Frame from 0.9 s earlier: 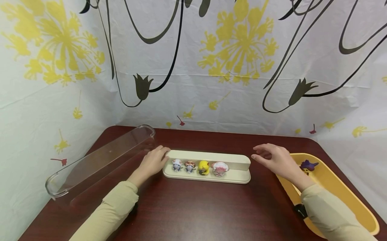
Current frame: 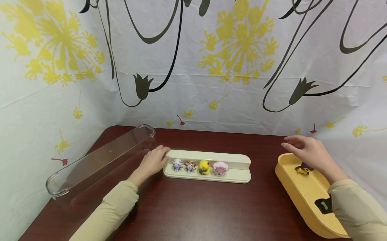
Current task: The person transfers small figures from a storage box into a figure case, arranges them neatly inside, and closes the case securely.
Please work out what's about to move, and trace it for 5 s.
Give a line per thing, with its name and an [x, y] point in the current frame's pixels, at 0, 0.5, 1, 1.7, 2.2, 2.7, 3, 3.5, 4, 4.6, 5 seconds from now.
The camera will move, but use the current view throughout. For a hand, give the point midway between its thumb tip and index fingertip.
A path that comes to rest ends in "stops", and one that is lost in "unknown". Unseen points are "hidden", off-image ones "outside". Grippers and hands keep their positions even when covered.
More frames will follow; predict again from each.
purple and yellow figure: [305, 168] [305, 168] [305, 168] [305, 168] [305, 168] [305, 167] [307, 167] [307, 167] [307, 166] [304, 160] [300, 157]
right hand: [287, 143] [300, 144] [306, 148] [312, 155] [313, 157] [311, 161] [309, 165] [310, 166] [310, 164] [307, 158] [304, 155]

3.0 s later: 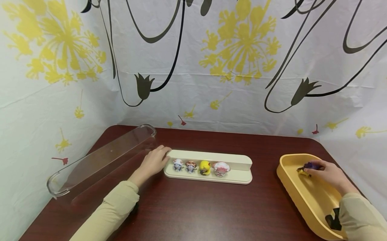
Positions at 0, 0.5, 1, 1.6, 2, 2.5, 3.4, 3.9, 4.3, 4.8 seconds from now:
purple and yellow figure: [309, 168] [310, 168] [309, 167] [307, 161] [302, 158] [296, 154] [283, 155] [273, 157] [266, 160] [259, 164]
right hand: [311, 166] [312, 167] [312, 165] [309, 159] [306, 156] [299, 152] [286, 153] [275, 156] [268, 159] [261, 165]

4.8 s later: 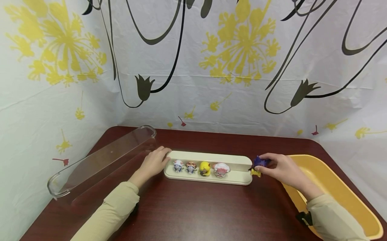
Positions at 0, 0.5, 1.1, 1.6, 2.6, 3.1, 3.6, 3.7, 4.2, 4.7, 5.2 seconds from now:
purple and yellow figure: [259, 165] [251, 168] [243, 171] [240, 171] stops
right hand: [260, 165] [252, 168] [244, 170] [241, 169] [241, 169] [242, 170] [243, 169] [244, 168] [251, 165] [254, 169] [254, 174]

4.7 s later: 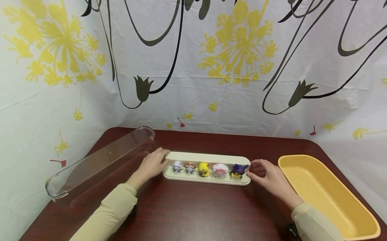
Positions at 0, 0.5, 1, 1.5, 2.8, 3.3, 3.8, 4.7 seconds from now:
left hand: [173, 156] [170, 156] [165, 156] [154, 155] [113, 158] [111, 163] stops
right hand: [253, 169] [252, 174] [251, 177] stops

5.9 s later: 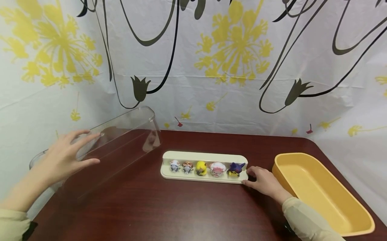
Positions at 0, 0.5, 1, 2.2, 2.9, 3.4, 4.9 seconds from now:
clear plastic case cover: [101, 151] [112, 136] [134, 129] [192, 130] [204, 136] [207, 139] [209, 146]
left hand: [103, 149] [106, 136] [121, 127] [183, 125] [197, 129] [201, 131] [205, 140]

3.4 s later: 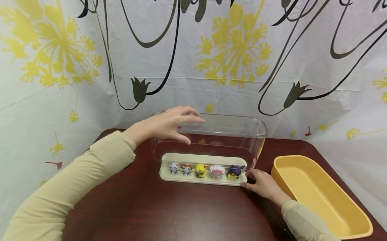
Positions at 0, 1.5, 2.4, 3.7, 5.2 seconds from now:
clear plastic case cover: [207, 140] [209, 148] [209, 150] [209, 156] hidden
left hand: [201, 133] [205, 141] [205, 143] [205, 149] unknown

